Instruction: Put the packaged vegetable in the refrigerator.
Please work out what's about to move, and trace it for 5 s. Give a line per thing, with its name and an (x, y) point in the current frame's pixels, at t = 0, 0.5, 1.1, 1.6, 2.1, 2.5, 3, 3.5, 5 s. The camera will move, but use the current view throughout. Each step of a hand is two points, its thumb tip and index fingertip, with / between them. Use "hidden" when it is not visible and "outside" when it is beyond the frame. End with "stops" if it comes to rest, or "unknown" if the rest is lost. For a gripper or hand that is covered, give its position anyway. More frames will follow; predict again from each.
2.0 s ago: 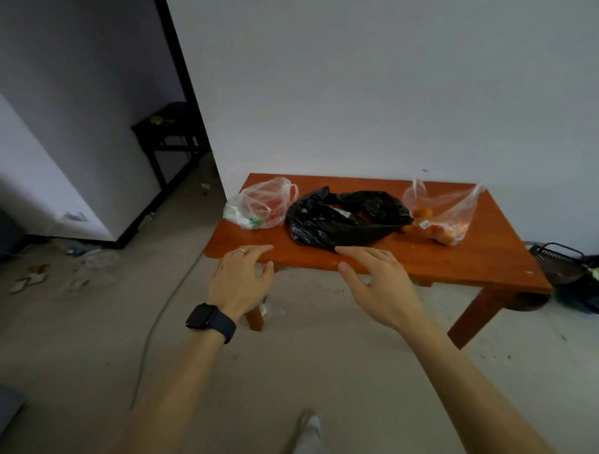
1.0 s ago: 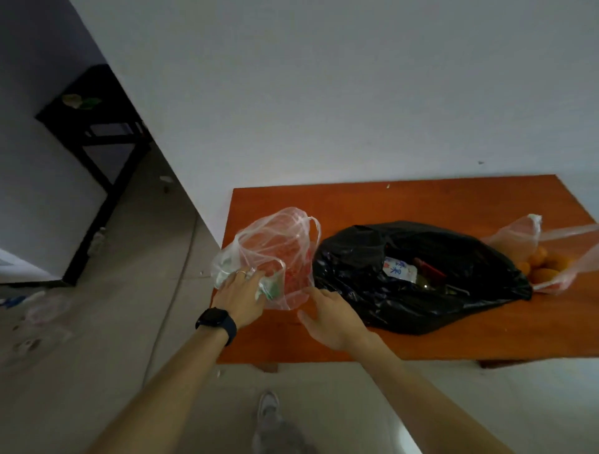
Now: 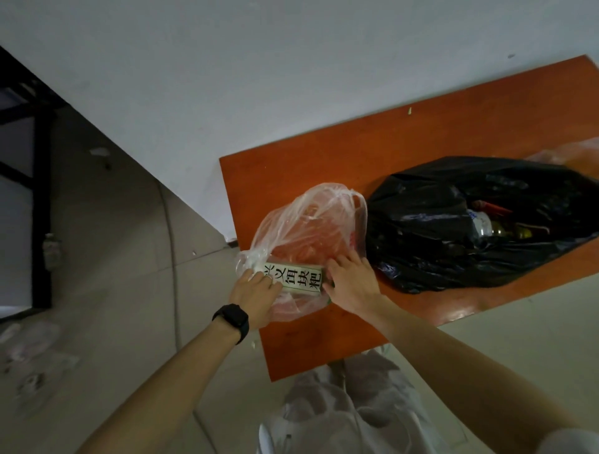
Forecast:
green and white food packet: (290, 278) (288, 277) (302, 254) (338, 193) outside hidden hidden hidden hidden
clear plastic bag with red print: (304, 248) (302, 243) (313, 238) (309, 252) (321, 256) stops
left hand: (270, 303)/(274, 287) (281, 289)/(277, 294) (287, 281)/(257, 244) (292, 271)/(279, 237) (496, 189)/(512, 156) outside unknown
right hand: (323, 282)/(330, 270) (297, 296)/(305, 266) (328, 277)/(321, 257) (339, 233)/(344, 192) outside unknown

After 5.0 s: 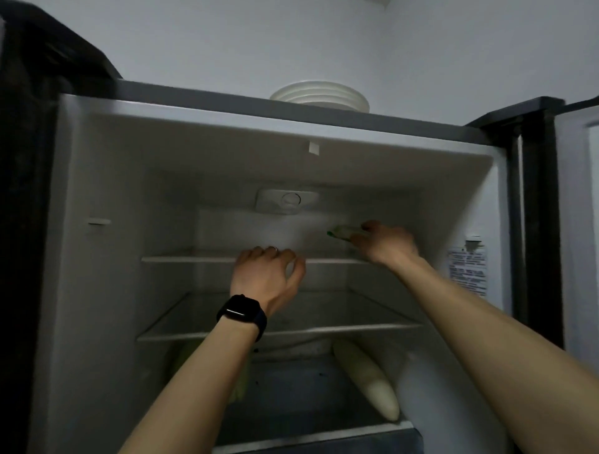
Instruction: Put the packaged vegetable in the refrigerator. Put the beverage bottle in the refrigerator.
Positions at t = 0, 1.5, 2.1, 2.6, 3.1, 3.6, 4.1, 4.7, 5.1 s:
green and white food packet: (348, 233) (381, 246) stops

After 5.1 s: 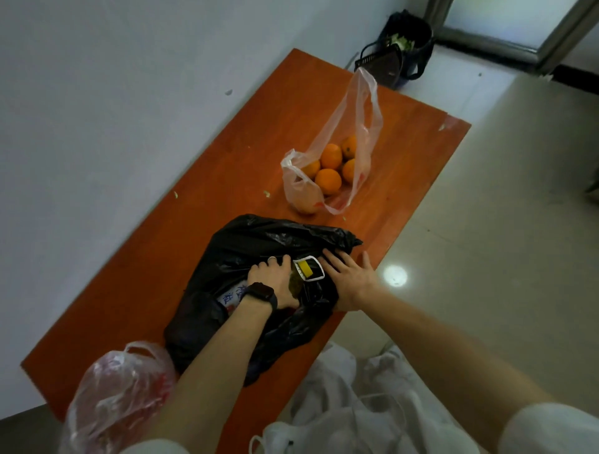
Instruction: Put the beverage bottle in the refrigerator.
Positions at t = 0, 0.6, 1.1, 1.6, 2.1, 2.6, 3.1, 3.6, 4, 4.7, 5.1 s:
large orange juice bottle: (267, 286) (209, 293) (108, 292) outside hidden hidden hidden hidden hidden hidden hidden
black plastic bag: (257, 295) (266, 296) (233, 366) (233, 366) hidden hidden hidden hidden hidden hidden hidden
left hand: (299, 303)/(284, 259) (220, 268)/(183, 241) (56, 217)/(35, 190) unknown
right hand: (329, 306)/(321, 253) (320, 291)/(310, 253) (210, 313)/(212, 192) (252, 176)/(307, 10) unknown

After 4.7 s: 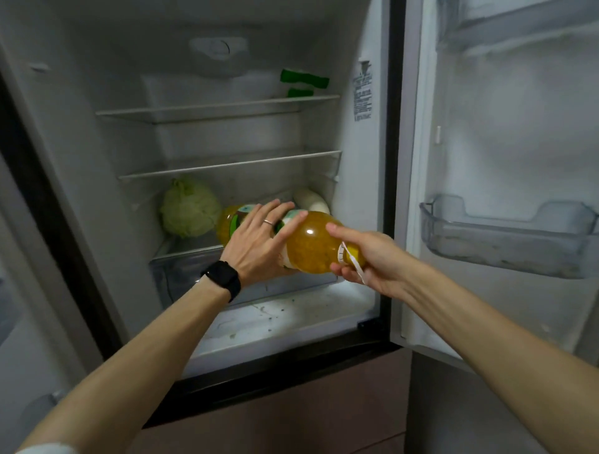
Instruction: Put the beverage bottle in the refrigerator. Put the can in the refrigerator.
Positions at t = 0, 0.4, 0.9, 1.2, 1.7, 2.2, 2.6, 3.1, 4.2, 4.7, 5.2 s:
large orange juice bottle: (285, 237) (299, 198) (325, 192) (324, 150) (317, 127) (301, 123) (300, 122) (300, 122) (291, 139) hidden hidden
left hand: (300, 268)/(301, 206) (303, 229)/(276, 161) (325, 173)/(324, 179) (318, 131)/(323, 144) (298, 113)/(307, 143) (301, 144)/(299, 110) (297, 115)/(294, 112) (301, 121)/(297, 120) (56, 422)/(56, 368) unknown
right hand: (323, 227)/(328, 243) (341, 206)/(335, 220) (367, 204)/(357, 218) (360, 158)/(356, 167) (338, 106)/(349, 117) (305, 122)/(327, 108) (306, 129)/(324, 119) (303, 131)/(322, 115) (157, 372)/(137, 348) unknown

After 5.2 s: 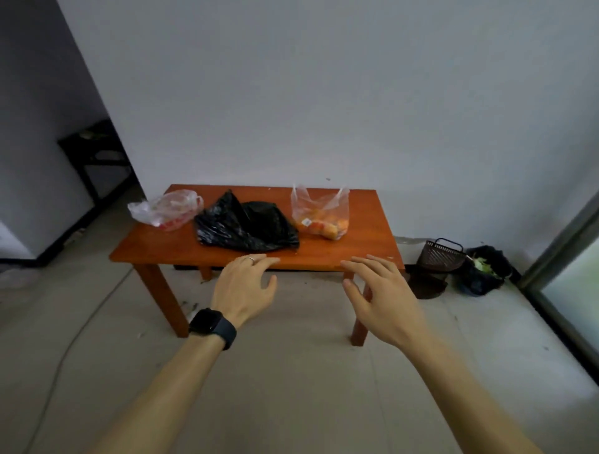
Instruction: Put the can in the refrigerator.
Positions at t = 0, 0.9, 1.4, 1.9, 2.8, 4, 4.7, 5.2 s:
blue Pepsi can: hidden hidden hidden (260, 206) (260, 203) (263, 180) (326, 170) (481, 237)
red Coca-Cola can: hidden hidden hidden (264, 213) (262, 212) (266, 187) (324, 183) (481, 262)
black plastic bag: (245, 225) (245, 225) (246, 218) (246, 219) (242, 210) (241, 184) (241, 184) hidden
left hand: (274, 275)/(275, 255) (245, 226)/(247, 220) (243, 216)/(243, 218) (242, 213)/(255, 198) (254, 196)/(258, 196) (259, 188)/(267, 177) (332, 162)/(338, 160) (487, 247)/(515, 216)
right hand: (345, 279)/(342, 259) (276, 238)/(276, 231) (252, 227)/(253, 232) (267, 216)/(280, 205) (273, 204)/(278, 204) (254, 190)/(273, 185) (316, 181)/(347, 182) (463, 261)/(549, 261)

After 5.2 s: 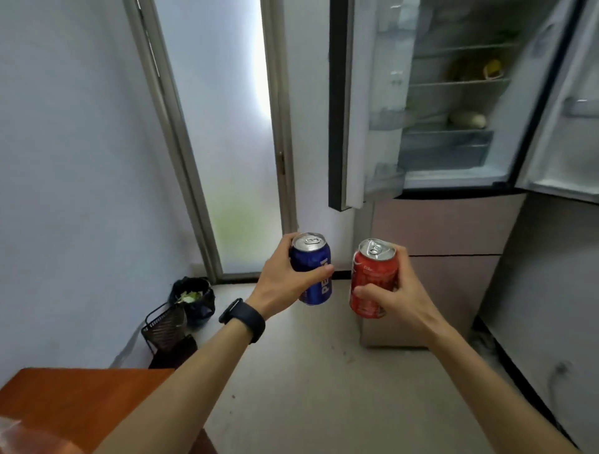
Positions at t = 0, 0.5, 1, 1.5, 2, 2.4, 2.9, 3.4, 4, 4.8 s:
blue Pepsi can: (312, 269) (380, 160) (391, 151) (379, 169) (370, 177) (369, 177) (375, 176) (367, 174) (367, 174) (374, 174)
red Coca-Cola can: (373, 278) (436, 157) (441, 138) (410, 148) (392, 167) (388, 165) (392, 164) (401, 164) (392, 169) (385, 167)
left hand: (330, 269)/(311, 239) (397, 161)/(380, 137) (403, 156)/(394, 133) (392, 166)/(378, 152) (382, 175)/(366, 163) (378, 172)/(367, 162) (380, 168)/(373, 158) (380, 203)/(370, 195) (385, 179)/(377, 169) (375, 170)/(374, 160)
right hand: (358, 290)/(374, 243) (419, 165)/(438, 138) (429, 154)/(441, 128) (404, 158)/(404, 141) (391, 175)/(385, 155) (386, 171)/(382, 154) (393, 167)/(387, 151) (402, 197)/(396, 187) (391, 172)/(384, 156) (386, 168)/(384, 160)

